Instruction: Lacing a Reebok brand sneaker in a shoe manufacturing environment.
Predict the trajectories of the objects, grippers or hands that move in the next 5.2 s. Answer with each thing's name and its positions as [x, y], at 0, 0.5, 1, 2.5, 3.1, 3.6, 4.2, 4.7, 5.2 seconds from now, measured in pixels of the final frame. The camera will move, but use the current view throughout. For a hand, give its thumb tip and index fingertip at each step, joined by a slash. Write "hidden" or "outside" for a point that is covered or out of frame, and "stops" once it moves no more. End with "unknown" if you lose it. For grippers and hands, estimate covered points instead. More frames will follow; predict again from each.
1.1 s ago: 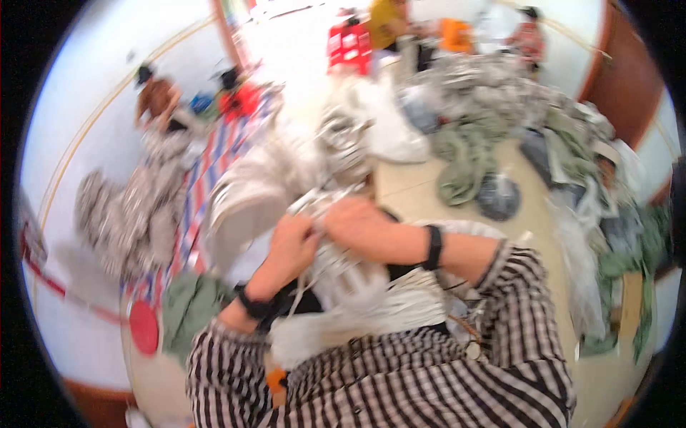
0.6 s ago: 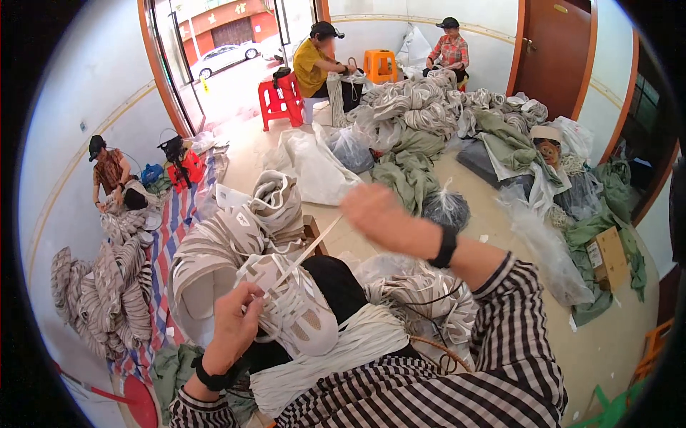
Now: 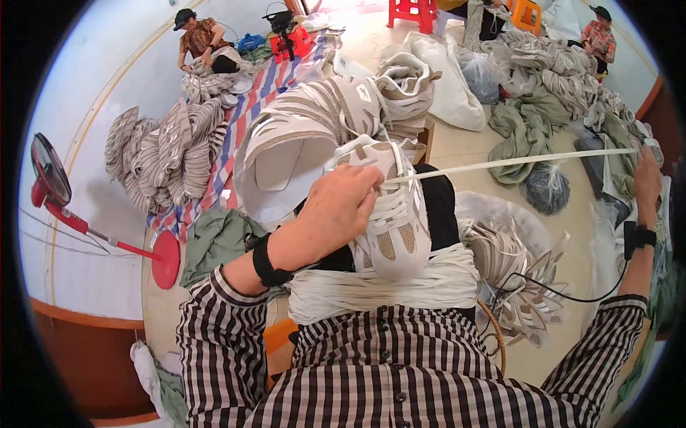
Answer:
white and tan Reebok sneaker upper: [388, 209] [380, 205] [381, 208] [383, 212] [380, 211] [374, 214] stops
white shoelace: [399, 193] [382, 199] [382, 199] [381, 200] [379, 205] [355, 217] [351, 220] [365, 214] [364, 210]
left hand: [371, 193]/[374, 183] [333, 229]/[332, 221] [301, 169]/[304, 161] [349, 196]/[349, 200] [347, 203]/[348, 208] [336, 203]/[340, 186] [338, 196]/[343, 188] [344, 196]/[348, 190] [347, 199]/[352, 195]
right hand: [642, 157]/[644, 153] [474, 184]/[468, 160] [431, 197]/[430, 197] [420, 183]/[418, 178] [420, 185]/[420, 181] [377, 203]/[366, 195] [359, 214]/[353, 206] [381, 195]/[370, 190] [373, 188]/[367, 181]

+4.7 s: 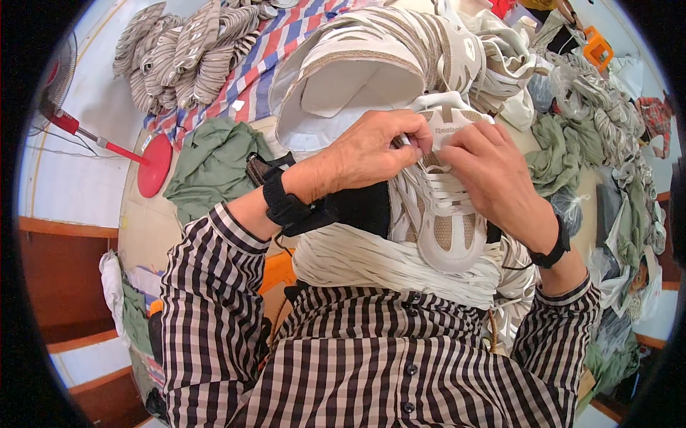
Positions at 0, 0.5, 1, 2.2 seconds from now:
left hand: [422, 153]/[428, 148] [423, 158]/[429, 156] [415, 173]/[421, 166] [405, 168]/[421, 158]
right hand: [464, 170]/[457, 159] [455, 157]/[457, 148] [461, 164]/[453, 148] [455, 161]/[451, 148]

